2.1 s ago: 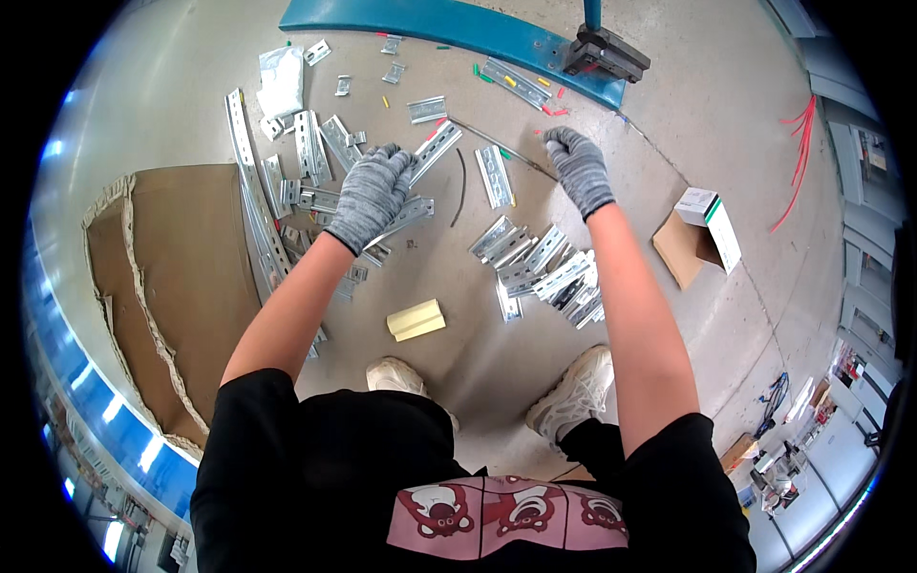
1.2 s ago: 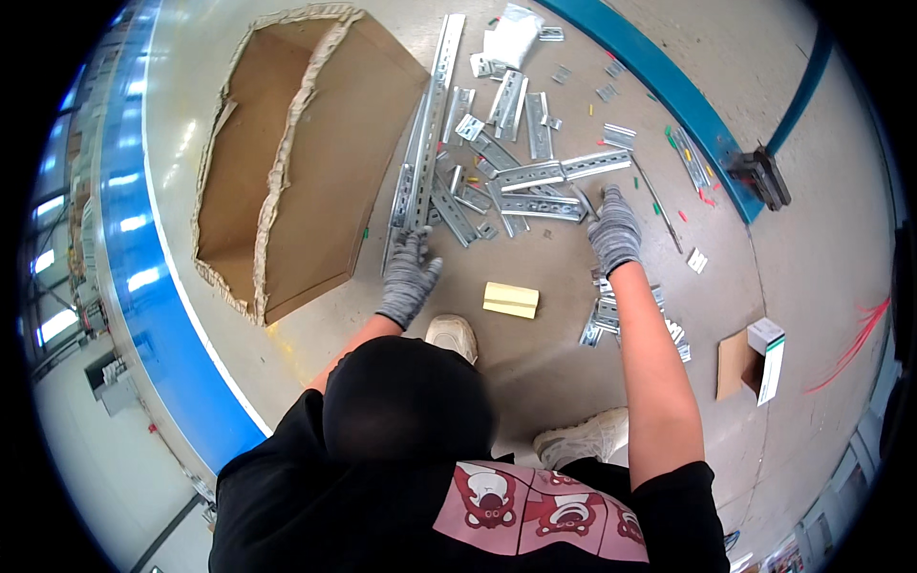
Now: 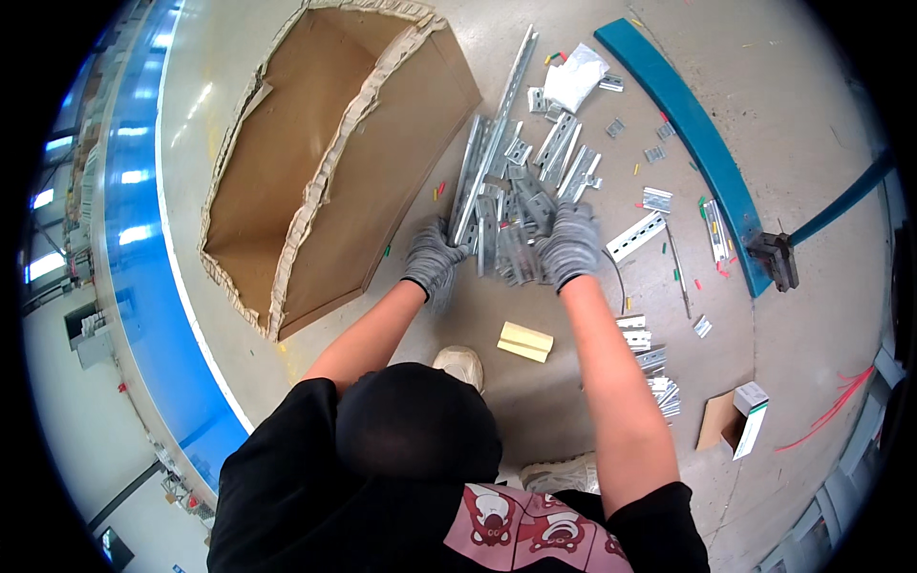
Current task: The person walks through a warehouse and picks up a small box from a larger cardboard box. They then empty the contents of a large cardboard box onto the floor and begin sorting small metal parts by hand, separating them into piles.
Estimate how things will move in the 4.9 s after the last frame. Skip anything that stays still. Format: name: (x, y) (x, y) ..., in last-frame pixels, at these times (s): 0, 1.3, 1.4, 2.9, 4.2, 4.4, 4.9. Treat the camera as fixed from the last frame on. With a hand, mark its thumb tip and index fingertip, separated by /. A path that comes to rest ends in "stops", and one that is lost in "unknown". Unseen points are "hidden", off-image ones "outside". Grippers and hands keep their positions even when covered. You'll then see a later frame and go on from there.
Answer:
long slotted metal rail: (494, 132) (310, 44) (308, 44) (309, 91) stops
bunch of metal rail offcuts: (560, 149) (560, 149) (560, 149) (583, 151) hidden hidden hidden
left hand: (466, 248)/(450, 234) (298, 134)/(311, 122) (298, 134)/(309, 122) (571, 157)/(560, 142) (480, 255)/(457, 203) (453, 232)/(443, 210) (453, 216)/(452, 200)
right hand: (543, 232)/(564, 206) (560, 241)/(573, 208) (560, 241)/(573, 208) (581, 166)/(586, 164) (564, 239)/(568, 220) (528, 256)/(543, 239) (560, 217)/(570, 209)

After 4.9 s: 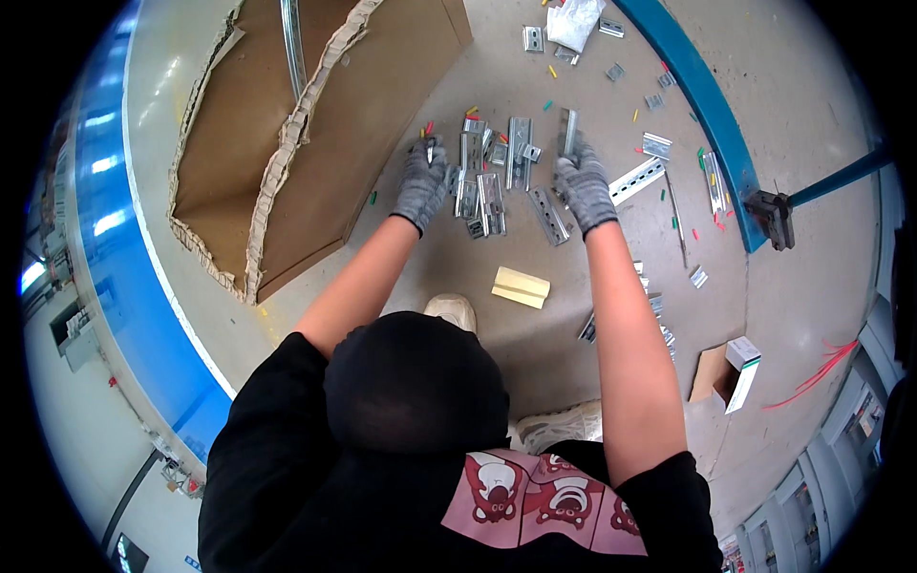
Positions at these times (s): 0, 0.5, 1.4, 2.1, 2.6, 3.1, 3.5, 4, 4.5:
bunch of metal rail offcuts: (516, 152) (518, 116) hidden hidden hidden hidden hidden hidden hidden
bunch of metal rail offcuts: (487, 205) (487, 205) (486, 217) (460, 189) (479, 199) (479, 202) (326, 161) hidden hidden
left hand: (443, 156)/(442, 139) (504, 118)/(501, 106) (475, 210)/(492, 189) (449, 212)/(441, 167) (462, 207)/(461, 175) (480, 221)/(482, 197) (323, 171)/(319, 132) (397, 189)/(414, 161) (480, 246)/(482, 237)
right hand: (559, 158)/(568, 152) (498, 132)/(514, 110) (546, 221)/(550, 185) (542, 233)/(543, 203) (484, 233)/(485, 216) (480, 226)/(493, 204) (326, 181)/(347, 137) (609, 194)/(623, 167) (702, 217)/(714, 214)

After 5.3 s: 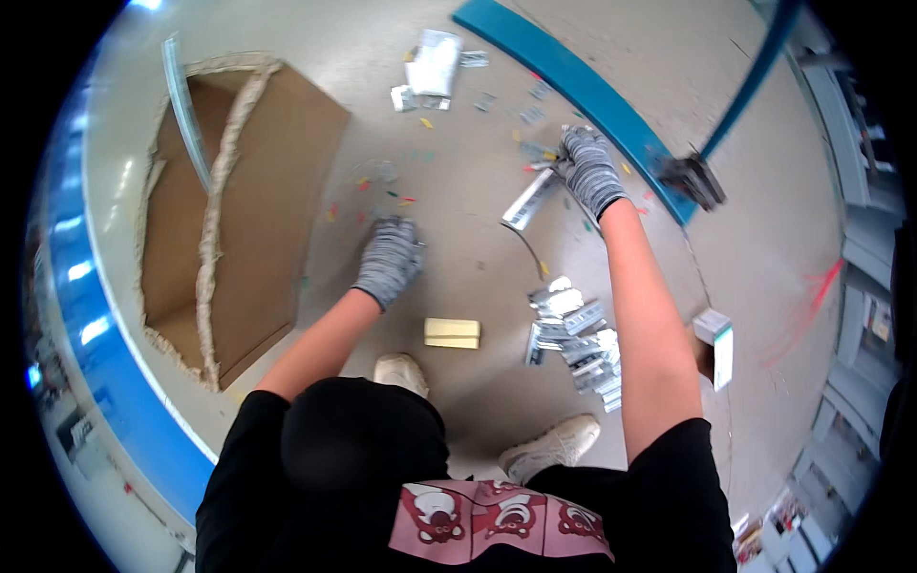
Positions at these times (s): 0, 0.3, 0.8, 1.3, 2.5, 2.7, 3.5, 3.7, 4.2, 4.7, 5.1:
medium slotted metal rail: (530, 199) (530, 199) (530, 199) (530, 199) (530, 199) (530, 199) (530, 199) (530, 199) (530, 199) (530, 199) (513, 225)
white plastic bag: (434, 64) (434, 64) (434, 64) (434, 64) (380, 45) (385, 55) stops
short slotted metal rail: (400, 233) (362, 232) (275, 230) (163, 234) hidden hidden hidden hidden hidden hidden hidden
narrow metal rail offcuts: (552, 155) (515, 149) (357, 200) (138, 187) hidden hidden hidden hidden hidden hidden hidden
bunch of small metal clips: hidden (399, 100) (399, 100) (399, 100) (396, 86) (415, 97) (464, 90) (481, 107) (504, 81) (514, 120) (465, 163)
left hand: (411, 246)/(406, 231) (408, 250)/(406, 235) (388, 240)/(388, 224) (132, 227)/(119, 219) (406, 109)/(397, 80) (427, 116)/(422, 98) (470, 91)/(474, 75) (482, 113)/(487, 100) (528, 104)/(528, 88) (514, 143)/(515, 128) (465, 170)/(467, 153)
right hand: (565, 159)/(566, 148) (537, 166)/(535, 144) (380, 178)/(371, 166) (200, 168)/(185, 153) (480, 313)/(496, 277) (473, 312)/(491, 275) (470, 309)/(486, 276) (472, 311)/(490, 277) (473, 309)/(487, 276) (488, 294)/(491, 270) (515, 220)/(515, 201)

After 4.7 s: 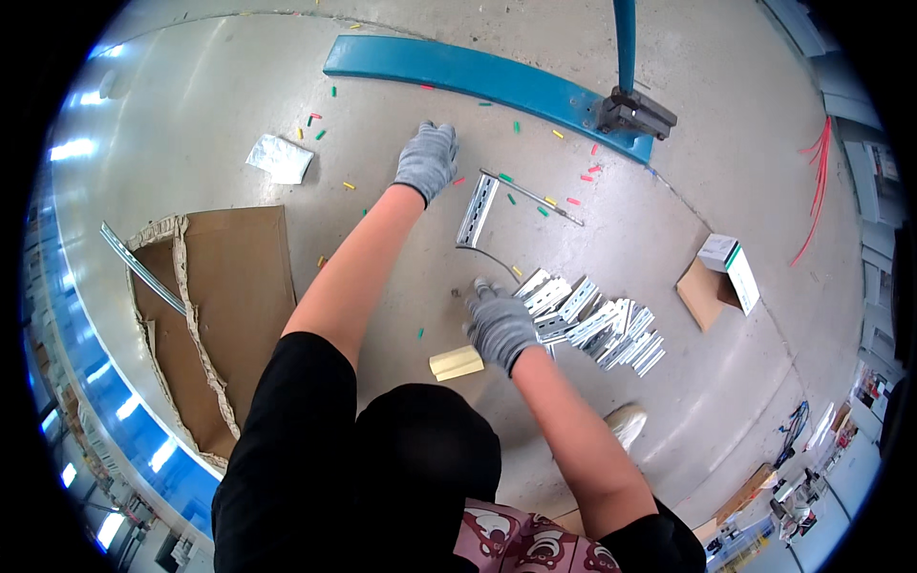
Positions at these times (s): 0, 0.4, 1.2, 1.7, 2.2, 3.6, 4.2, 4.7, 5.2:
small white and green carton: (722, 278) (722, 278) (722, 278) (731, 297) (737, 286) (757, 326) stops
large brown cardboard box: (205, 322) (205, 322) (205, 322) (240, 338) (327, 419) stops
medium slotted metal rail: (477, 211) (480, 238) hidden hidden hidden hidden hidden hidden hidden
bunch of small metal clips: (441, 135) (413, 197) hidden hidden hidden hidden hidden hidden hidden
short slotted metal rail: hidden hidden hidden hidden (644, 362) (638, 369) (632, 373) (619, 380) (762, 296)
left hand: (451, 157)/(446, 141) (415, 203)/(411, 185) (167, 334)/(156, 318) (237, 365)/(213, 345) (433, 447)/(439, 413) (588, 387)/(590, 374) (601, 385)/(595, 366) (598, 392)/(597, 376) (605, 383)/(606, 371)
right hand: (480, 315)/(477, 288) (482, 232)/(476, 212) (323, 314)/(319, 286) (722, 309)/(734, 280) (755, 301)/(772, 276) (666, 368)/(666, 358) (662, 371)/(658, 361) (644, 395)/(644, 388) (772, 309)/(779, 295)

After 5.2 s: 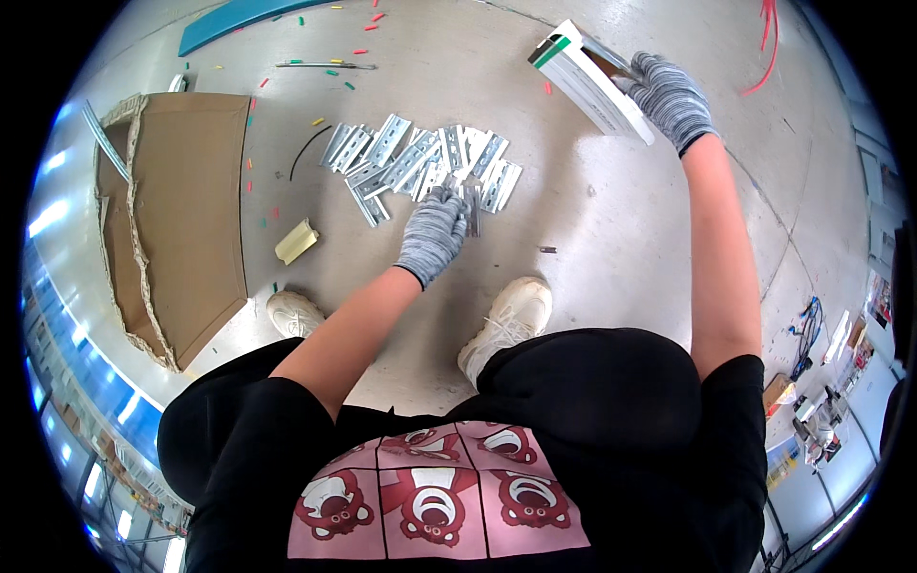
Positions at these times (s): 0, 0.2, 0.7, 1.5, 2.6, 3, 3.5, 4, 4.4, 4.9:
short slotted metal rail: (502, 186) (502, 186) (524, 199) (561, 189) hidden hidden hidden hidden hidden hidden
short slotted metal rail: (471, 209) (477, 215) (484, 227) (481, 231) hidden hidden hidden hidden hidden hidden
short slotted metal rail: hidden hidden hidden hidden hidden (420, 123) (386, 58) (354, 64) stops
short slotted metal rail: hidden hidden (486, 163) (486, 163) (486, 163) (484, 181) (502, 181) (617, 31) hidden hidden
stack of short metal rails: hidden hidden hidden hidden hidden hidden (465, 166) (465, 166) (465, 176) (475, 137)
left hand: (461, 218)/(461, 206) (467, 238)/(469, 224) (463, 237)/(463, 215) (460, 230)/(460, 203) (424, 166)/(421, 139) (445, 161)/(441, 118) (371, 66)/(370, 68) (331, 94)/(317, 86) (388, 128)/(387, 118) (409, 178)/(406, 158)
right hand: (628, 72)/(639, 61) (564, 136)/(559, 118) (538, 206)/(530, 190) (547, 201)/(549, 193) (557, 90)/(552, 71) (496, 174)/(480, 157) (522, 175)/(513, 153) (611, 39)/(613, 34) (481, 170)/(467, 157) (487, 147)/(478, 129)

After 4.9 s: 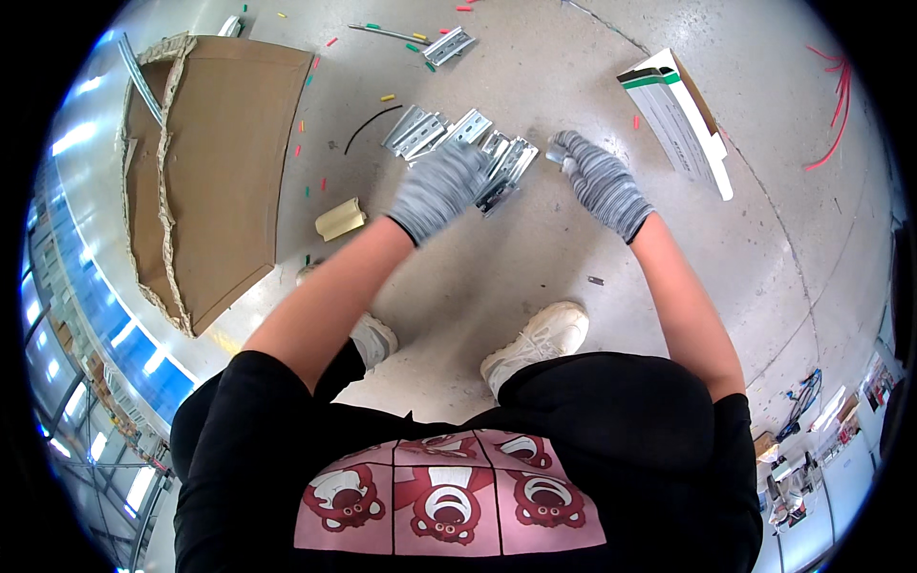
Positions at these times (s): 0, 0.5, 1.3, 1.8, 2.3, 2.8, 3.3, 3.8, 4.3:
short slotted metal rail: hidden (512, 268) (479, 298) (474, 304) stops
stack of short metal rails: (559, 155) (513, 148) (590, 156) (577, 160) (535, 186) (716, 104) hidden hidden hidden
stack of short metal rails: hidden hidden hidden hidden (493, 164) (493, 164) (517, 209) (539, 173) (596, 168)
left hand: (481, 179)/(481, 156) (503, 268)/(508, 259) (468, 307)/(470, 303) (476, 296)/(485, 290) (482, 289)/(492, 283) (476, 190)/(458, 173) (508, 201)/(495, 191) (518, 174)/(504, 176) (487, 180)/(470, 165)
right hand: (568, 166)/(562, 144) (514, 154)/(515, 146) (589, 156)/(578, 145) (585, 140)/(565, 148) (549, 193)/(550, 178) (710, 105)/(723, 93) (528, 213)/(524, 193) (554, 176)/(543, 166) (595, 156)/(585, 148)

